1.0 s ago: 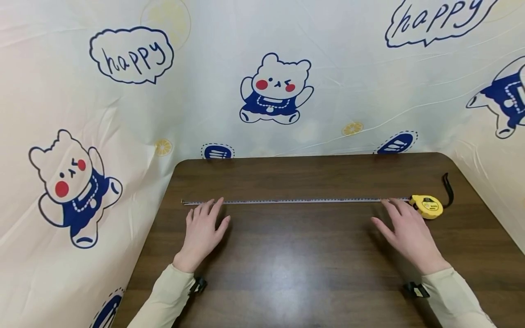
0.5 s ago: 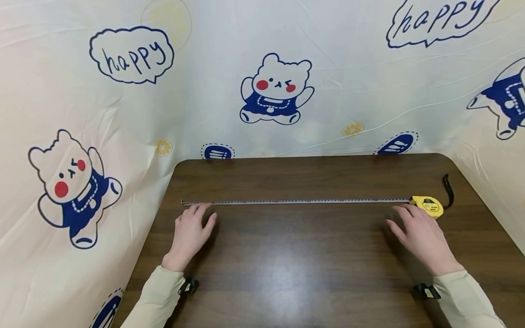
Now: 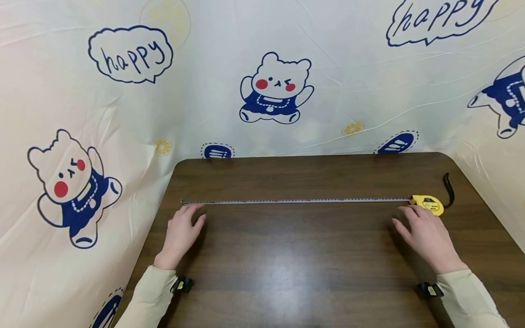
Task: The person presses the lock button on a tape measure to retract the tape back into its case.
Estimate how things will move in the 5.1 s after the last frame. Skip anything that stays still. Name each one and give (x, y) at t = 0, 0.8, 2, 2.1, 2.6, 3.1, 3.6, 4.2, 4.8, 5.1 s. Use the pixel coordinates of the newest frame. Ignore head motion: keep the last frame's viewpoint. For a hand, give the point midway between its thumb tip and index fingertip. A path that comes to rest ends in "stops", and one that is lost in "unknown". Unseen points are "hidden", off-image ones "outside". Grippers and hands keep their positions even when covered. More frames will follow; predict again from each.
yellow tape measure: (428, 206) (426, 206) (425, 207) (425, 207) (425, 207) (426, 210) (431, 212) (435, 214) stops
left hand: (195, 211) (178, 203) (177, 201) (176, 202) (174, 204) (174, 208) stops
right hand: (391, 216) (411, 210) (414, 204) (414, 204) (415, 206) (413, 209) (419, 218) (425, 222) (422, 210) (420, 211)

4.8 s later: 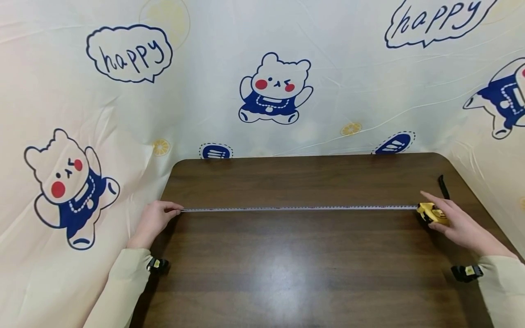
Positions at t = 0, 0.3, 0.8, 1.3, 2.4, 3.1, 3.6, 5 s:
yellow tape measure: (432, 215) (430, 215) (427, 215) (426, 216) (415, 217) (407, 217) (401, 216) (391, 219)
left hand: (172, 210) (174, 210) (178, 211) (180, 211) (185, 212) (188, 213) (191, 213) (197, 212)
right hand: (419, 210) (417, 211) (416, 214) (414, 216) (402, 217) (395, 216) (388, 216) (377, 219)

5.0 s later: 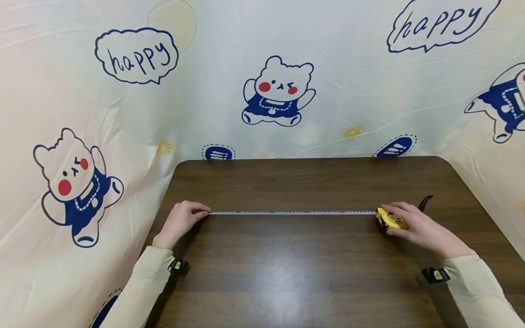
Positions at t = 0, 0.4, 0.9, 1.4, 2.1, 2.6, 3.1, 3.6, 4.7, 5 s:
yellow tape measure: (392, 220) (388, 221) (384, 222) (381, 223) (376, 224) (372, 224) (366, 225) (363, 224) (355, 226) (351, 225)
left hand: (199, 213) (202, 213) (205, 213) (207, 214) (211, 214) (215, 214) (219, 215) (224, 215) (234, 216) (238, 216)
right hand: (378, 221) (375, 222) (371, 223) (367, 224) (361, 224) (357, 225) (352, 224) (348, 224) (340, 226) (337, 226)

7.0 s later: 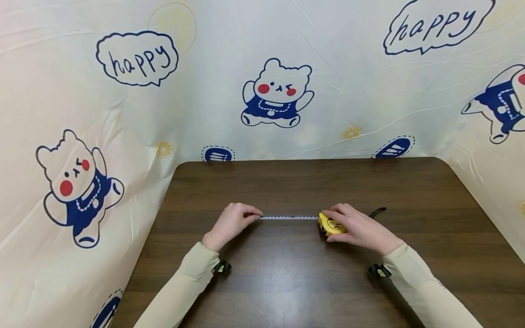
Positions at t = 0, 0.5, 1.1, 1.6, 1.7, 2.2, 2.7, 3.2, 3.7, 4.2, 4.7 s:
yellow tape measure: (332, 226) (328, 227) (325, 227) (321, 227) (321, 227) (317, 229) (314, 230) (312, 230) (308, 231) (309, 231) (323, 224)
left hand: (253, 218) (257, 218) (263, 219) (268, 220) (269, 220) (274, 220) (281, 222) (285, 222) (287, 221) (288, 220) (274, 218)
right hand: (317, 226) (314, 228) (310, 228) (306, 229) (305, 229) (302, 231) (299, 231) (297, 232) (293, 233) (294, 233) (308, 227)

